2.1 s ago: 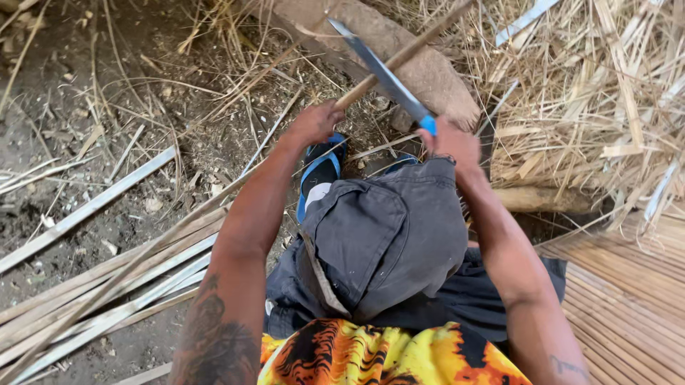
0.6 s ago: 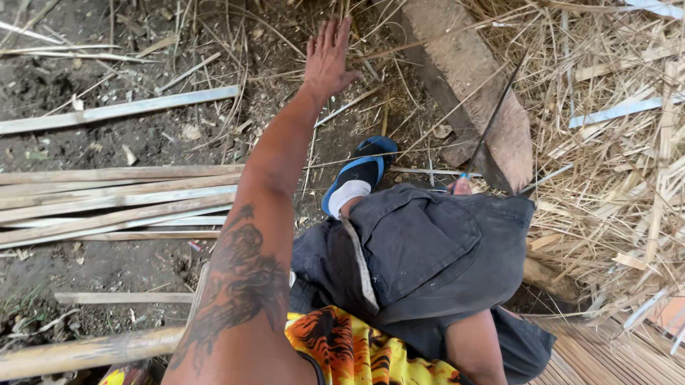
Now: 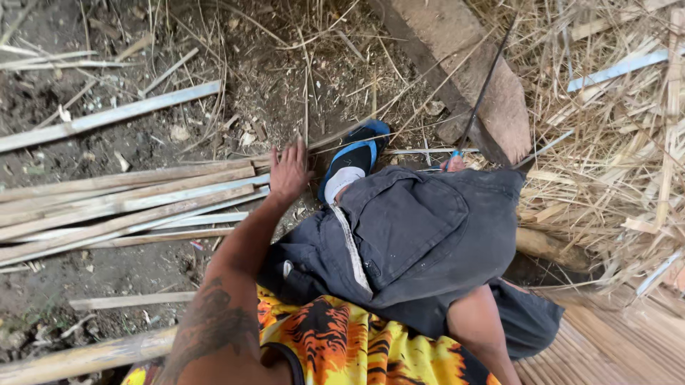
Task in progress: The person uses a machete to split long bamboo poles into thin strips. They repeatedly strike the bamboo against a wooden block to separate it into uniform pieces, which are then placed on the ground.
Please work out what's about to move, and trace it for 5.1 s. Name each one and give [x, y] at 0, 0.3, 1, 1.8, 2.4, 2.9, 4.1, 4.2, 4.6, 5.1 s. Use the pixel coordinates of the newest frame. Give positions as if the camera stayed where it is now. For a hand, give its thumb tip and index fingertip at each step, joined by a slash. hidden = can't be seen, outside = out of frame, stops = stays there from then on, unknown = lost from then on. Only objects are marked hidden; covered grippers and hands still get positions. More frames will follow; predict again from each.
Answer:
machete with blue handle: [482, 94] [492, 92] [566, 137] [500, 130] [402, 1] outside [550, 95] [558, 92] [519, 73] [443, 63]
thin bamboo sliver: [306, 112] [347, 113] [650, 137] hidden hidden hidden hidden hidden hidden hidden
long pale bamboo slat: hidden hidden outside outside outside outside outside outside [542, 65] [522, 52]
left hand: [311, 170]/[298, 137] [296, 146]/[294, 135] [467, 102]/[465, 98] [595, 74]/[621, 69] outside outside [412, 10]/[412, 2] [418, 73]/[413, 69] [395, 105]/[390, 117] [390, 100]/[378, 115]
right hand: [452, 163]/[444, 170] [456, 178]/[452, 182] [512, 186]/[528, 176] [475, 178]/[477, 182] [397, 95]/[408, 94] [370, 83]/[378, 86] [496, 160]/[506, 158] [498, 165]/[515, 159] [500, 142]/[512, 139] [455, 124]/[468, 126]

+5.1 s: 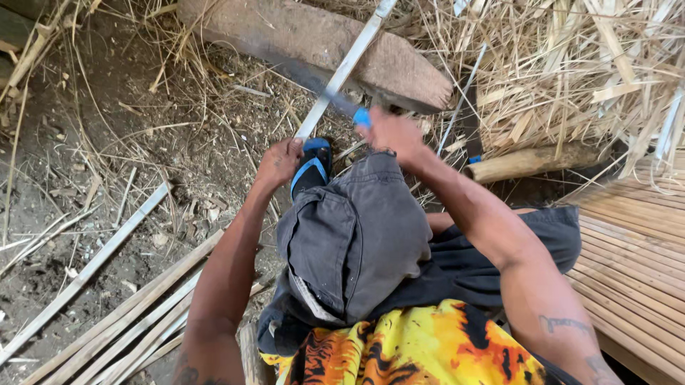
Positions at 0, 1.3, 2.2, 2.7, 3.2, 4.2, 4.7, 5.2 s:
machete with blue handle: [319, 88] [362, 39] [374, 35] [311, 107] [378, 29] [316, 89] [304, 116] [365, 40]
long pale bamboo slat: [345, 70] [314, 117] [305, 112] [291, 131] [278, 144] [284, 138] [267, 144] [270, 145]
left hand: [297, 141]/[298, 156] [245, 206]/[247, 222] [313, 138]/[299, 128] [281, 162]/[273, 152] [256, 194]/[254, 198] [302, 142]/[296, 136] [244, 190]/[237, 199] [234, 214]/[221, 214]
right hand: [361, 133]/[377, 126] [404, 87]/[414, 66] [389, 77]/[406, 77] [355, 134]/[370, 127] [392, 77]/[417, 78] [367, 119]/[380, 116] [364, 119]/[382, 116] [389, 83]/[410, 81]

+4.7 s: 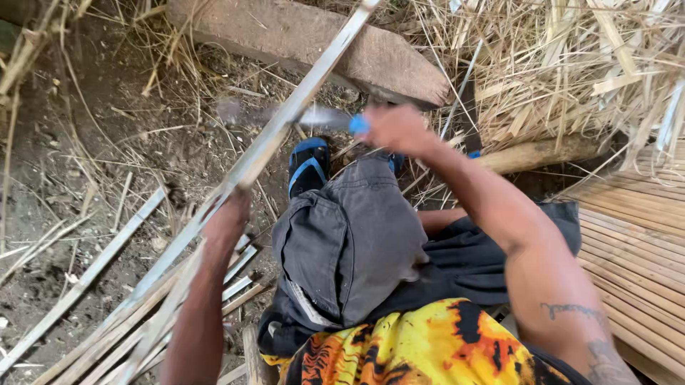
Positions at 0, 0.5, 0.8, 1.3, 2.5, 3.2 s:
machete with blue handle: [305, 117] [365, 41] [325, 83] [394, 44] [332, 87] [397, 56]
long pale bamboo slat: [268, 144] [270, 142] [265, 151] [279, 133] [287, 150] [296, 142]
left hand: [246, 189]/[238, 198] [236, 213]/[223, 213] [230, 227]/[215, 232] [301, 147]/[275, 118] [245, 204]/[234, 203] [303, 156]/[291, 150]
right hand: [365, 119]/[383, 116] [389, 83]/[410, 81] [397, 96]/[416, 92] [413, 83]/[427, 80] [376, 120]/[393, 123] [408, 100]/[422, 100]

